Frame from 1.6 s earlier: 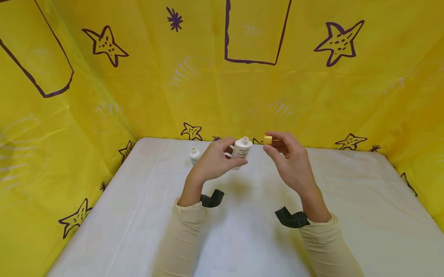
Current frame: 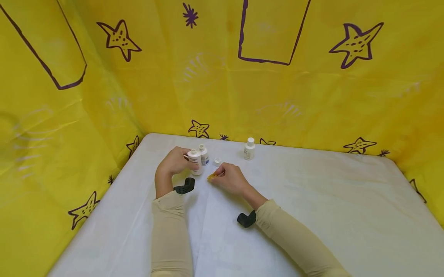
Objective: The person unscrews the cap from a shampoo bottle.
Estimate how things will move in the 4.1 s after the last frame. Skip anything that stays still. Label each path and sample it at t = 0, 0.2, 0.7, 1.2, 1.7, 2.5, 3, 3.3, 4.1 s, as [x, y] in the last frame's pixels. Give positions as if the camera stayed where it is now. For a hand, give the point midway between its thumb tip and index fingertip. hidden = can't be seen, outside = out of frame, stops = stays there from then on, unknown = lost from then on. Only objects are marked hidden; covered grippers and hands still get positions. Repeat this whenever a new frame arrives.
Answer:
left hand: [195, 165] [194, 166] [193, 168] [190, 159] [203, 132] [239, 138] [247, 141] [250, 145] [253, 150]
right hand: [211, 179] [211, 179] [209, 182] [210, 182] [230, 167] [258, 144] [255, 138] [250, 138] [249, 143]

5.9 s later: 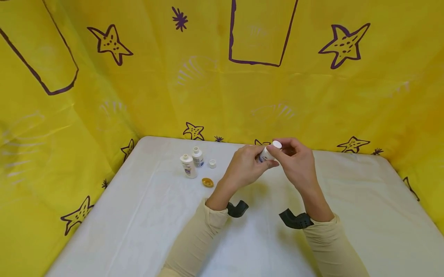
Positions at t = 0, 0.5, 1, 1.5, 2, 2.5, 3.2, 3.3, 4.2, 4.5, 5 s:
small round white bottle: [267, 155] [271, 159] [269, 162] [266, 162] [268, 164] [265, 163] [265, 163] [265, 163] [263, 162] [265, 164] [267, 165]
white round bottle cap: [276, 145] [281, 150] [278, 156] [273, 155] [278, 156] [274, 155] [275, 155] [275, 155] [271, 153] [275, 155] [277, 157]
left hand: [272, 162] [280, 165] [275, 169] [271, 169] [274, 174] [270, 172] [271, 172] [271, 172] [269, 170] [272, 172] [273, 174]
right hand: [271, 145] [274, 153] [271, 158] [269, 155] [273, 158] [269, 156] [271, 156] [271, 158] [268, 154] [271, 155] [271, 160]

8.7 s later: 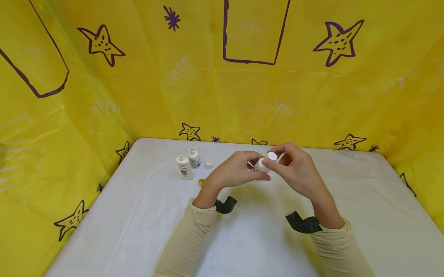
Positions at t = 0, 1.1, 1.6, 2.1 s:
small round white bottle: [262, 165] [269, 148] [273, 145] [273, 148]
white round bottle cap: [272, 156] [286, 147] [289, 151] [287, 157]
left hand: [267, 174] [272, 147] stops
right hand: [266, 161] [283, 147] [287, 151] [285, 159]

